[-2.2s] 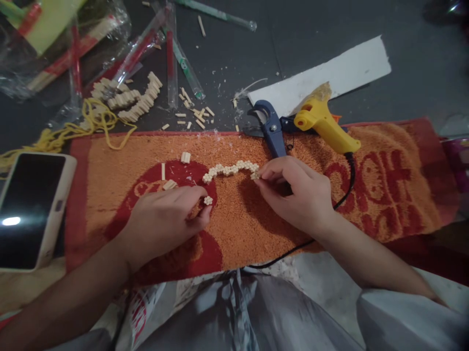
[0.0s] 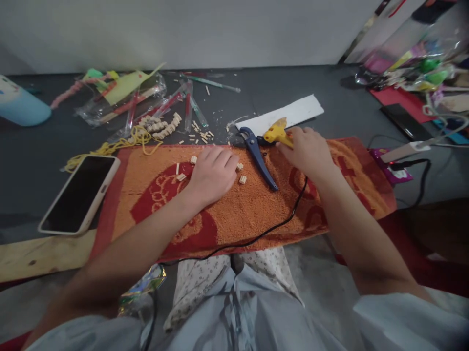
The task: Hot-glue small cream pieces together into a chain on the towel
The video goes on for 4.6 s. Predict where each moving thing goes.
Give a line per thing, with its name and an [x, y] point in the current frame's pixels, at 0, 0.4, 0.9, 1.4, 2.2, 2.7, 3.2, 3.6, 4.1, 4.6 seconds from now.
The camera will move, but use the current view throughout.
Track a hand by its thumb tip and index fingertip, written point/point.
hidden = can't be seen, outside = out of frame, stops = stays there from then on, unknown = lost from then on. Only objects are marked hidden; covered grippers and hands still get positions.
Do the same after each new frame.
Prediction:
yellow hot glue gun: [281, 135] [296, 128] [270, 186] [260, 191] [261, 191] [260, 191] [261, 191] [263, 194] [288, 143] [289, 151]
right hand: [277, 145]/[286, 136] [290, 141]/[293, 134] [273, 198]/[272, 183] [264, 202]/[268, 191] [264, 201]/[268, 192] [264, 201]/[267, 189] [264, 203]/[267, 189] [267, 206]/[268, 191] [288, 156]/[294, 142] [254, 181]/[249, 178]

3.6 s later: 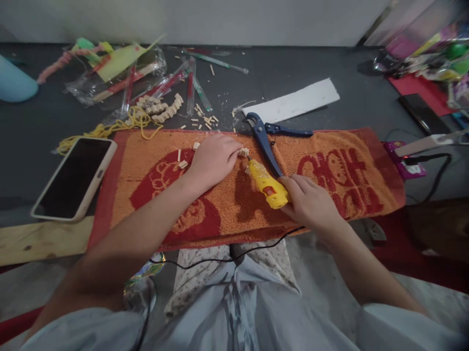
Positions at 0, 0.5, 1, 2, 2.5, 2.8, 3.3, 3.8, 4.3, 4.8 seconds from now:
yellow hot glue gun: [269, 185] [298, 131] [299, 140] stops
small cream stick bundle: [248, 171] [248, 171] [248, 171] [248, 167] [248, 166] [247, 165] [246, 166] [248, 161] stops
right hand: [272, 197]/[274, 183] [297, 145]/[304, 131] [260, 171]/[255, 168] [252, 168]/[246, 167] [251, 167]/[247, 167] [250, 166]/[246, 169] [248, 167]/[246, 167] [248, 163]/[249, 162] [248, 164]/[248, 162] [249, 164]/[255, 162]

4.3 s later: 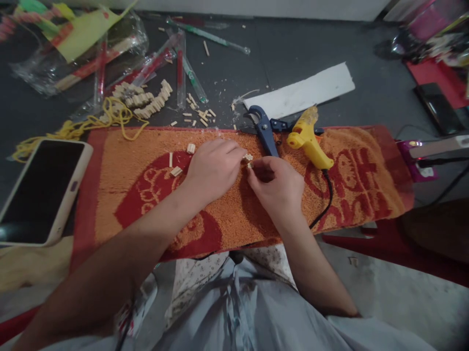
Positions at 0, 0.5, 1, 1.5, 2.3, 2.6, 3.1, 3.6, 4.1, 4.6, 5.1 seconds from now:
curved chain of cream pieces: [247, 157] [248, 157] [246, 156] [235, 157] [243, 155] [243, 156] [238, 171] [236, 173] [251, 160] [258, 164] [251, 166]
small cream stick bundle: [249, 166] [251, 163] [251, 162] [252, 159] [258, 159] [258, 159] [261, 158] [258, 159] [268, 160] [273, 166] [268, 164]
left hand: [239, 158]/[242, 160] [240, 158]/[242, 160] [239, 156]/[244, 154] [244, 154]/[247, 151] [255, 158]/[249, 152] [254, 157]/[250, 152] [253, 155]/[246, 149] [254, 158]/[245, 153] [262, 160]/[256, 154] [260, 174]/[270, 163] [265, 163]/[257, 156]
right hand: [251, 169]/[251, 166] [252, 170]/[259, 167] [253, 169]/[258, 166] [258, 166]/[258, 167] [256, 166]/[270, 162] [255, 166]/[271, 160] [257, 163]/[273, 159] [254, 164]/[267, 159] [260, 169]/[272, 159] [266, 173]/[270, 167] [259, 171]/[268, 163]

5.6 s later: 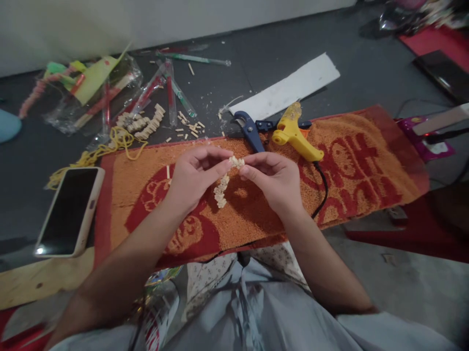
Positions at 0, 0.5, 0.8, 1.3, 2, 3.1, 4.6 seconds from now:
curved chain of cream pieces: [225, 179] [223, 182] [222, 182] [225, 181] [217, 188] [216, 159] [220, 164]
small cream stick bundle: [240, 164] [239, 165] [238, 166] [242, 165] [240, 183] [236, 161] [239, 166]
left hand: [239, 161]/[230, 157] [239, 164]/[228, 160] [239, 163]/[228, 160] [240, 161]/[234, 156] [237, 175]/[231, 155] [191, 172]/[197, 158] [198, 173]/[199, 172]
right hand: [235, 168]/[243, 164] [231, 169]/[240, 166] [230, 168]/[240, 166] [235, 169]/[244, 163] [239, 183]/[225, 179] [238, 162]/[232, 155] [240, 167]/[237, 160]

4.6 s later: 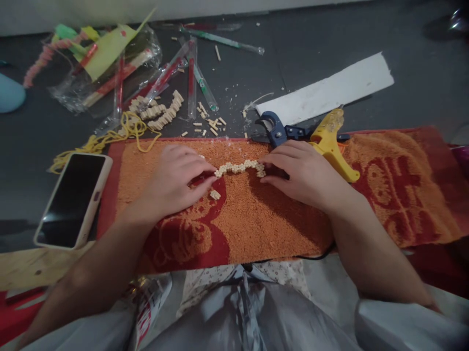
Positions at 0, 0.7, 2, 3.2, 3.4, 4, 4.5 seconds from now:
left hand: [215, 176]/[214, 174] [216, 178]/[215, 177] [215, 178]/[214, 176] [213, 176]/[213, 174] [205, 178]/[210, 179] [216, 194]/[212, 193] [212, 192]/[207, 190]

